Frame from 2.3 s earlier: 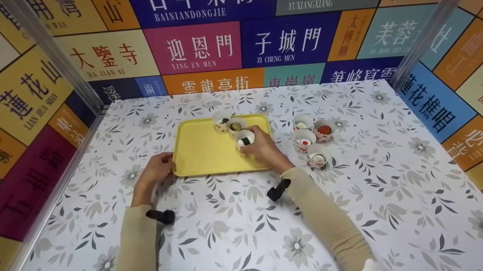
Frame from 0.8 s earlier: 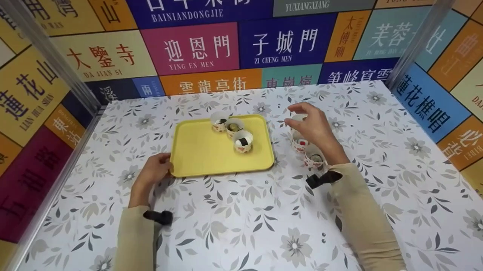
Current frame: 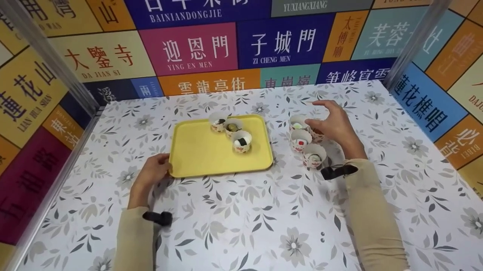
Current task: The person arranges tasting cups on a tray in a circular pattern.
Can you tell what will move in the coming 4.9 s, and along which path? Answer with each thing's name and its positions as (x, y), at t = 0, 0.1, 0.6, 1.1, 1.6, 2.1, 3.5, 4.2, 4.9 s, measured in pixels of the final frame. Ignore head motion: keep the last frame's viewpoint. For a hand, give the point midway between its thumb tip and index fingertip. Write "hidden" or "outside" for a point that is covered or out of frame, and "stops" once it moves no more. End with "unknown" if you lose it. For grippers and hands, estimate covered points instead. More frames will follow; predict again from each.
paper cup with orange-red sushi: (318, 133) (318, 133) (318, 133) (318, 133) (320, 130) (321, 130) (307, 115) (283, 126) (264, 141)
right hand: (314, 107) (317, 108) (320, 113) (320, 120) (321, 125) (320, 126) (307, 111) (284, 123) (265, 138)

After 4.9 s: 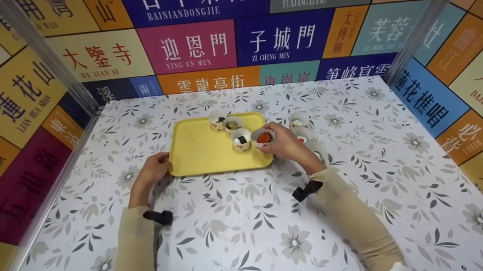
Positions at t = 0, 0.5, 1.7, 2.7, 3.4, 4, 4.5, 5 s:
paper cup with orange-red sushi: (264, 139) (251, 151) (229, 154) stops
right hand: (265, 136) (253, 149) (234, 151) (241, 144) (262, 137) (298, 133) (316, 140) (317, 146)

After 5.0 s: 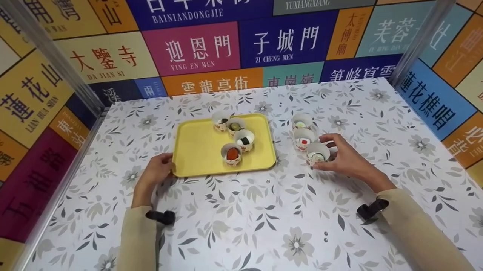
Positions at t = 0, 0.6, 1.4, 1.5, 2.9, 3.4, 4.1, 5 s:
paper cup with white and green sushi roll: (318, 155) (318, 155) (313, 155) (312, 154) (278, 144) (255, 143) (237, 136) (215, 137)
right hand: (320, 148) (319, 150) (315, 150) (314, 149) (280, 138) (259, 138) (240, 130) (216, 131)

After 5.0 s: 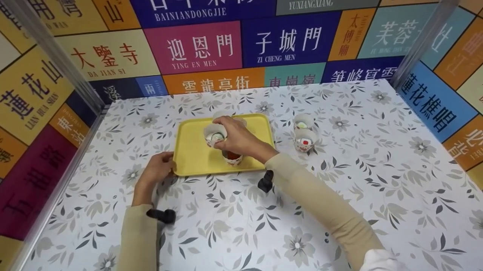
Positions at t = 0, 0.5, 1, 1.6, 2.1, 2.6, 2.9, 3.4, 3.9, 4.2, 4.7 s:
paper cup with white and green sushi roll: (216, 136) (212, 144) (212, 148) stops
right hand: (218, 131) (216, 137) (217, 143) (218, 144) (224, 136) (251, 124) (268, 121) (289, 118) (300, 124) (306, 125) (311, 131)

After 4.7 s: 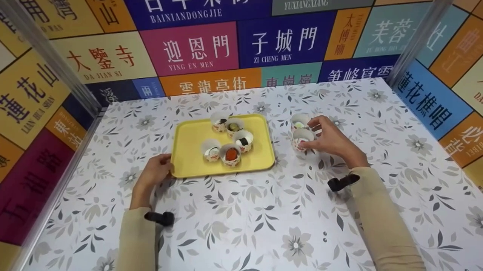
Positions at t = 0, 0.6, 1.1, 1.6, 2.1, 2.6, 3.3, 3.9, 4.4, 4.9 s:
paper cup with red-dotted white sushi: (303, 140) (303, 140) (303, 139) (300, 137) (291, 137) (282, 140) (270, 140) (243, 132) (224, 127) (212, 126)
right hand: (308, 131) (306, 136) (306, 135) (303, 133) (295, 133) (285, 135) (272, 135) (246, 126) (226, 122) (214, 120)

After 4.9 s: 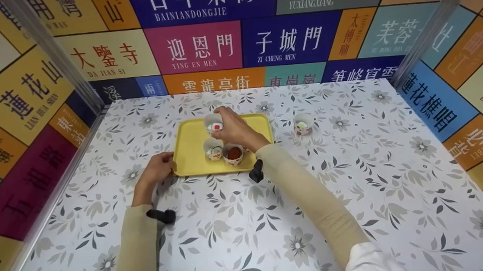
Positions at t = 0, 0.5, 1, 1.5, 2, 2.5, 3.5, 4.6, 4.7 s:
paper cup with red-dotted white sushi: (215, 125) (207, 125) (203, 126) (201, 124) (200, 135) (199, 140) stops
right hand: (217, 119) (210, 120) (209, 120) (207, 118) (207, 128) (207, 130) (219, 116) (263, 111) (268, 110)

